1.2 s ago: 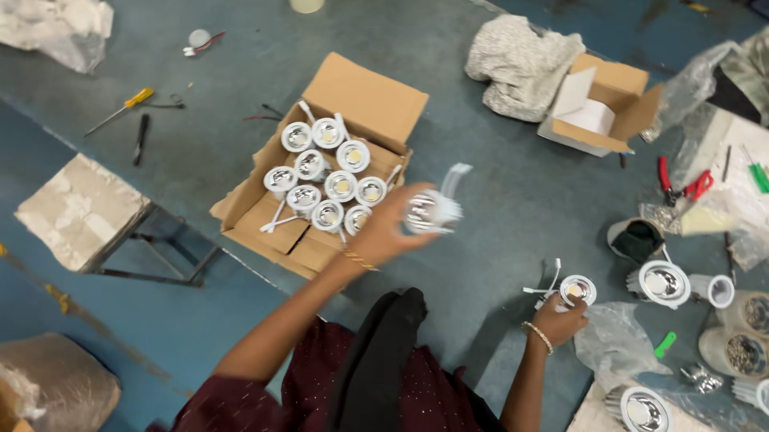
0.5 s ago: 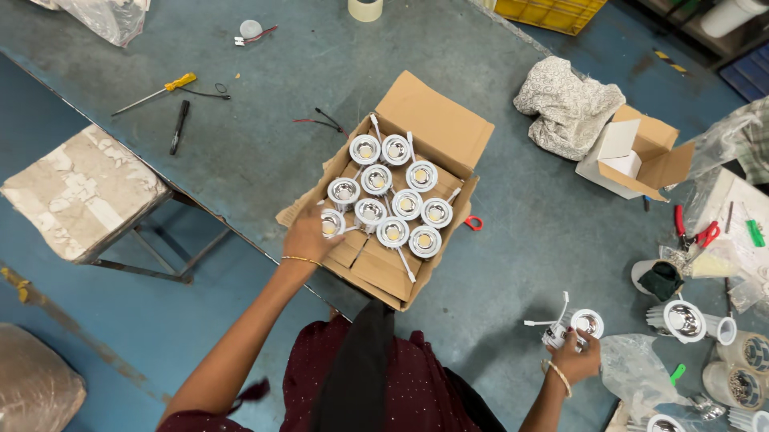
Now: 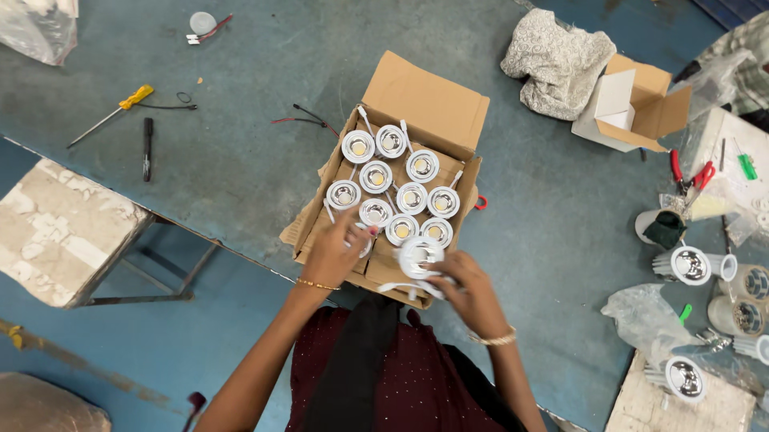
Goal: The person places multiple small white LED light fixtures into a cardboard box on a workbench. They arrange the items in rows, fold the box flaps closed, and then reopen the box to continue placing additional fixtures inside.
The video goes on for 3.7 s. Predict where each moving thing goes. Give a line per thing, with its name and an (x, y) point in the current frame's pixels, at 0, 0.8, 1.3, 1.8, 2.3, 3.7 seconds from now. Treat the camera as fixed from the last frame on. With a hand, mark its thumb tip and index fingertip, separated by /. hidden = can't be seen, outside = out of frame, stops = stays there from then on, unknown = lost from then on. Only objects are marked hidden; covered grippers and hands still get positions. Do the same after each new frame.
white LED light fixture: (358, 239) (347, 239) (343, 237) stops
white LED light fixture: (421, 257) (377, 266) (373, 242) stops
left hand: (369, 234)/(358, 208) (341, 239)/(349, 221) (337, 232)/(333, 212) (322, 215)/(312, 193) (321, 216)/(319, 207) (310, 211)/(309, 197)
right hand: (435, 280)/(433, 268) (397, 278)/(395, 271) (405, 277)/(408, 254) (412, 281)/(420, 273) (415, 280)/(423, 269) (432, 263)/(439, 269)

